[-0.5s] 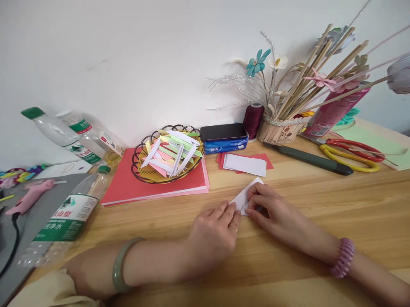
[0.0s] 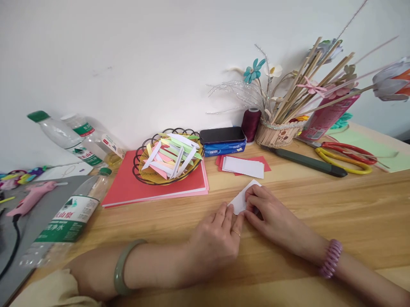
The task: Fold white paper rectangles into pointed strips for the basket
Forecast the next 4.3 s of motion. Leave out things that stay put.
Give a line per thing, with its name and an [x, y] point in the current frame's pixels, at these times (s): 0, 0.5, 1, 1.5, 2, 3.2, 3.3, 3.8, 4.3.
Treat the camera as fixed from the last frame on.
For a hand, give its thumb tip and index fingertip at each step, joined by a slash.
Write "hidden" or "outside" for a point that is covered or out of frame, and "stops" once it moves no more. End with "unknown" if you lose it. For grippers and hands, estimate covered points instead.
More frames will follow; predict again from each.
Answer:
white paper rectangle: [243, 197] [245, 198] [248, 200] [246, 225] [246, 226] [247, 230] stops
left hand: [234, 230]/[240, 214] [233, 229]/[238, 215] [227, 211]/[230, 202] [233, 204]/[230, 207] [230, 209]/[231, 206] [219, 213]/[231, 205] [222, 215]/[230, 206] [223, 220]/[228, 214] [226, 212]/[228, 208]
right hand: [247, 206]/[250, 217] [248, 209]/[256, 213] [258, 225]/[247, 213] [254, 219]/[247, 222] [244, 200]/[246, 202] [249, 210]/[237, 209] [249, 211]/[238, 210] [249, 214]/[237, 212] [246, 214]/[238, 215]

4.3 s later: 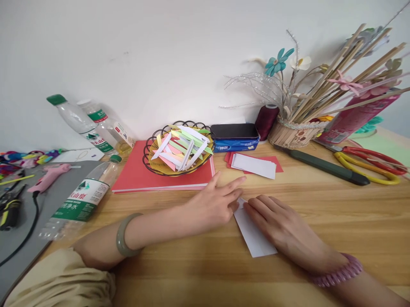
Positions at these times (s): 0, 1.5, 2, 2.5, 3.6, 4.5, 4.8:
white paper rectangle: [252, 230] [254, 231] [253, 228] [255, 207] [251, 204] stops
left hand: [233, 209]/[235, 206] [231, 209]/[238, 211] [232, 205]/[240, 205] [238, 230]/[233, 230] [240, 232]/[244, 221] [245, 231]/[247, 222] [244, 230]/[245, 224]
right hand: [256, 214]/[246, 214] [267, 211]/[249, 208] [276, 243]/[264, 246] [267, 222]/[260, 226] [259, 214]/[264, 223] [257, 212]/[260, 222] [256, 212]/[262, 223]

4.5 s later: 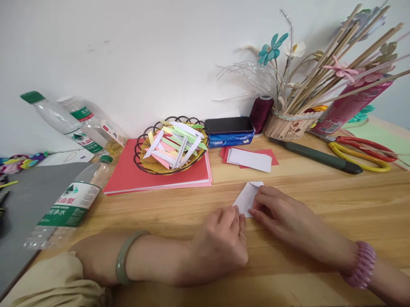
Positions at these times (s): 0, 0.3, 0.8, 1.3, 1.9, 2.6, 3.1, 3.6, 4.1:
white paper rectangle: [247, 199] [247, 199] [248, 199] [255, 231] [256, 228] [254, 230] [255, 231] [255, 229] [255, 223]
left hand: [242, 226]/[244, 217] [241, 225]/[242, 219] [241, 229]/[245, 219] [244, 213]/[244, 204] [241, 211]/[243, 208] [241, 210]/[240, 209] [244, 208]/[250, 204] [244, 211]/[243, 209] [243, 208]/[239, 205]
right hand: [253, 206]/[257, 216] [253, 206]/[259, 217] [256, 207]/[260, 211] [253, 265]/[240, 231] [261, 201]/[262, 206] [268, 219]/[252, 216] [270, 218]/[254, 215] [264, 216]/[251, 215] [260, 206]/[242, 198]

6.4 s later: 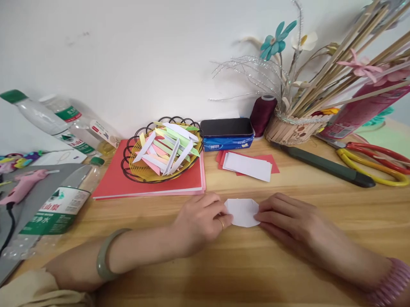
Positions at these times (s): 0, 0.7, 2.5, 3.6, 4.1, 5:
white paper rectangle: [243, 212] [243, 207] [243, 208] [243, 208] [257, 220] [252, 204]
left hand: [230, 213]/[229, 219] [229, 209]/[228, 216] [239, 223]/[244, 220] [219, 218]/[227, 216] [244, 225]/[238, 201] [236, 207]/[232, 208]
right hand: [264, 222]/[257, 224] [262, 210]/[261, 221] [282, 242]/[251, 229] [294, 254]/[262, 230] [308, 279]/[269, 257] [276, 218]/[260, 204]

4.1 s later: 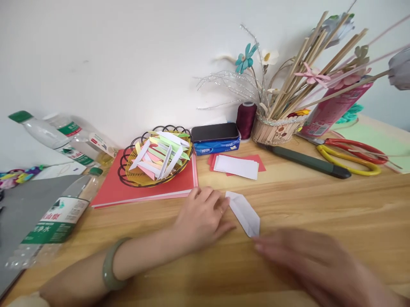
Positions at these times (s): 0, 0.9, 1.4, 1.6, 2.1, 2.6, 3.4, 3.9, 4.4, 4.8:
white paper rectangle: [243, 214] [240, 201] [241, 200] [241, 198] [240, 196] [240, 196] [241, 196] [241, 197] [245, 199] [244, 209]
left hand: [234, 221]/[228, 199] [226, 204]/[223, 206] [230, 203]/[227, 206] [231, 199]/[228, 202] [227, 199]/[227, 202] [228, 201]/[227, 202] [227, 199]/[228, 202] [228, 200]/[228, 203] [243, 209]/[244, 211] [229, 204]/[237, 202]
right hand: [287, 262]/[252, 245] [262, 211]/[248, 200] [262, 203]/[254, 204] [261, 200]/[253, 201] [256, 194]/[257, 202] [257, 197]/[256, 201] [254, 193]/[256, 200] [254, 192]/[256, 198] [260, 195]/[244, 194] [256, 214]/[238, 199]

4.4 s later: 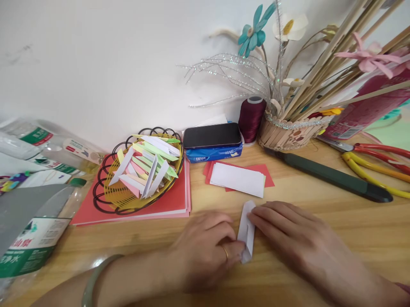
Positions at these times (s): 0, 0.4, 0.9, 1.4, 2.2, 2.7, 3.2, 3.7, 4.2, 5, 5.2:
white paper rectangle: [246, 231] [244, 244] [243, 243] [242, 244] [241, 243] [241, 244] [247, 248] [246, 244] [244, 241] [237, 248] [235, 243]
left hand: [243, 246]/[245, 246] [225, 235]/[235, 230] [226, 241]/[234, 233] [226, 241]/[233, 232] [226, 236]/[234, 229] [229, 232]/[236, 227] [233, 236]/[241, 227] [228, 233]/[241, 226] [227, 236]/[237, 228] [229, 259]/[225, 258] [230, 252]/[225, 254]
right hand: [267, 232]/[245, 222] [260, 253]/[236, 231] [264, 261]/[238, 235] [259, 257]/[235, 230] [261, 256]/[236, 227] [263, 262]/[237, 230] [273, 294]/[246, 255] outside/[262, 284] outside/[251, 266] [260, 259]/[247, 251] [250, 242]/[253, 250]

